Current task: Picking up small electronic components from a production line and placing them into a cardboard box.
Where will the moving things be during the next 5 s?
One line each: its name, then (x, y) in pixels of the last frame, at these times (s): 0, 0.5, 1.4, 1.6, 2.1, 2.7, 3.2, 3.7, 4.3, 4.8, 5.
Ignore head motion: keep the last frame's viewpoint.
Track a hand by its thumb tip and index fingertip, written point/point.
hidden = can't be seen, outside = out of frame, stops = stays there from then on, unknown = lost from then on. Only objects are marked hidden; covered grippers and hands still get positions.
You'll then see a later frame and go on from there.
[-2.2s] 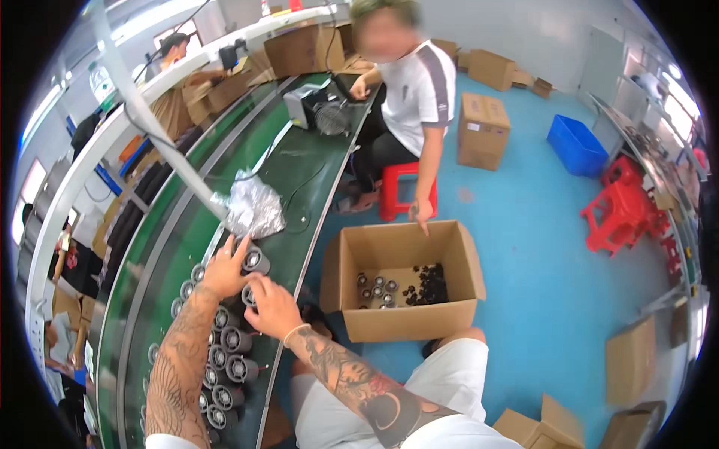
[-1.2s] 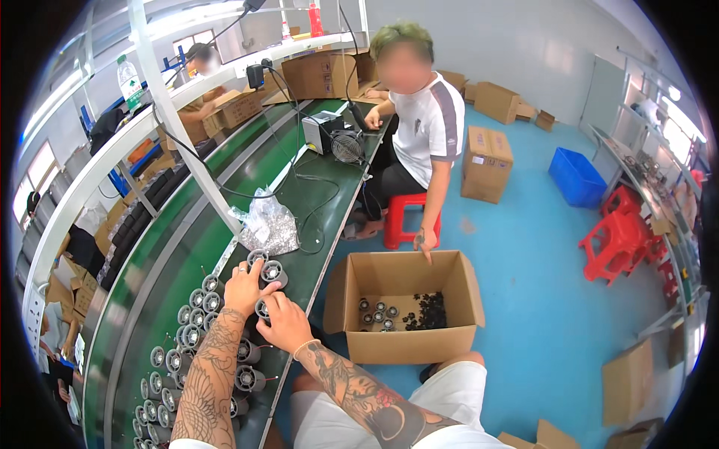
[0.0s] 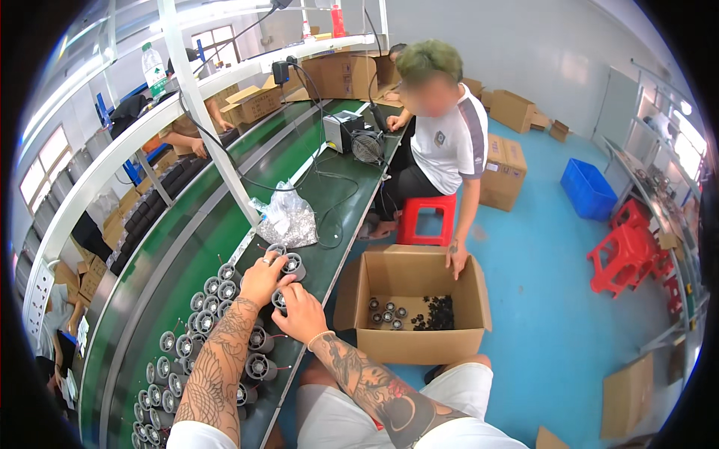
pair of grey motors: (286, 262) (285, 260) (286, 260) (287, 260) (286, 262) (287, 260) (286, 256) (285, 260) (281, 257) (277, 259) (271, 257)
left hand: (293, 278)/(286, 260) (293, 277)/(282, 264) (293, 276)/(283, 267) (293, 277)/(284, 268) (294, 279)/(284, 271) (294, 277)/(284, 267) (292, 274)/(282, 265) (293, 274)/(282, 266) (287, 274)/(277, 264) (281, 272)/(273, 262) (276, 271)/(269, 259)

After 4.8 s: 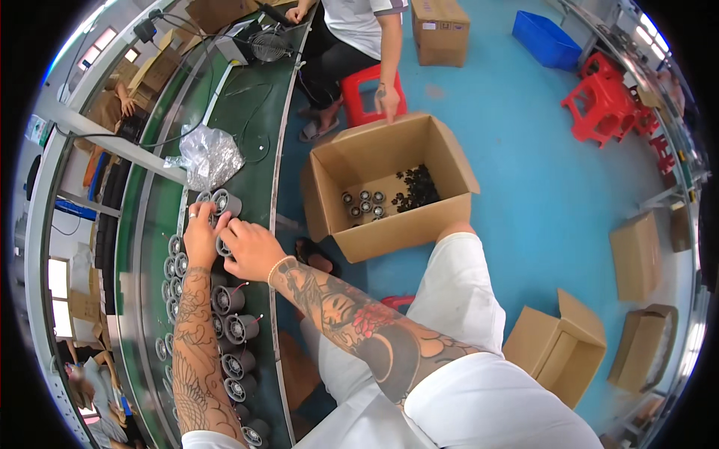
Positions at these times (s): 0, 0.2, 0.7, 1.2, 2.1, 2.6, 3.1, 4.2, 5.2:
pair of grey motors: (219, 203) (214, 205) (202, 205) (211, 196) stops
left hand: (225, 215)/(212, 210) (220, 216)/(209, 209) (206, 193)/(202, 182) (402, 282)/(401, 273) (367, 222)/(362, 220) (373, 235)/(377, 218) (378, 236)/(379, 220) (373, 228)/(373, 214) (369, 222)/(364, 209)
right hand: (231, 258)/(224, 229) (230, 259)/(224, 236) (333, 213)/(339, 190) (486, 179)/(478, 179) (405, 219)/(399, 213) (392, 233)/(385, 224) (386, 225)/(373, 209) (383, 221)/(375, 208) (381, 218)/(377, 205)

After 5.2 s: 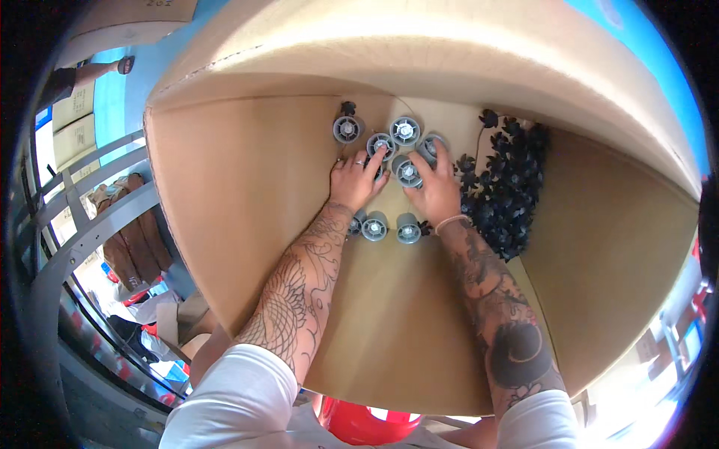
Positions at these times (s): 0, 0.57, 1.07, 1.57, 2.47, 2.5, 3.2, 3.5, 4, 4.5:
bunch of grey motors: (374, 155) (363, 151) outside outside outside outside hidden hidden hidden hidden
bunch of grey motors: (419, 161) (450, 176) outside hidden hidden hidden hidden hidden hidden hidden
bunch of grey motors: hidden hidden hidden hidden hidden hidden (350, 125) (353, 127) (371, 206) (375, 203)
bunch of grey motors: (404, 130) (404, 130) (404, 130) (404, 130) (404, 130) (404, 130) (404, 130) (409, 136) (406, 221) (418, 218)
left hand: (385, 175)/(383, 147) (380, 168)/(356, 141) outside outside outside outside (358, 156)/(365, 121) (366, 142)/(371, 132) (378, 220)/(389, 198) (374, 224)/(391, 198)
right hand: (410, 186)/(413, 157) (440, 202)/(444, 167) (544, 383)/(629, 335) unknown

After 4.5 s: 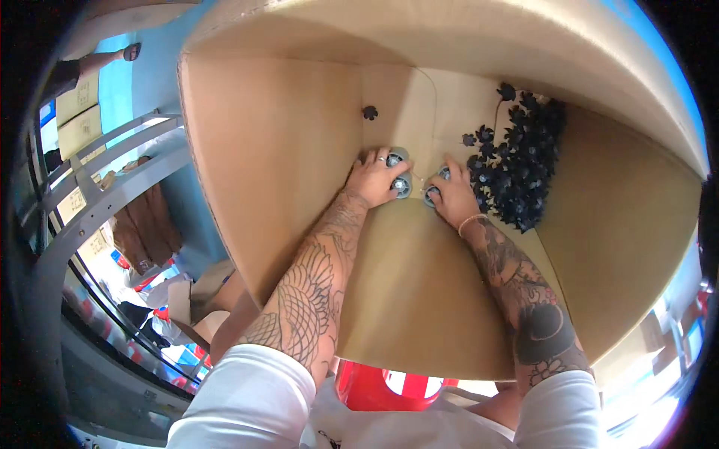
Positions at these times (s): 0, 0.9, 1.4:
bunch of grey motors: (394, 173) (398, 154) (404, 148)
left hand: (393, 194)/(410, 168) (411, 179)/(407, 146) (414, 171)/(410, 141)

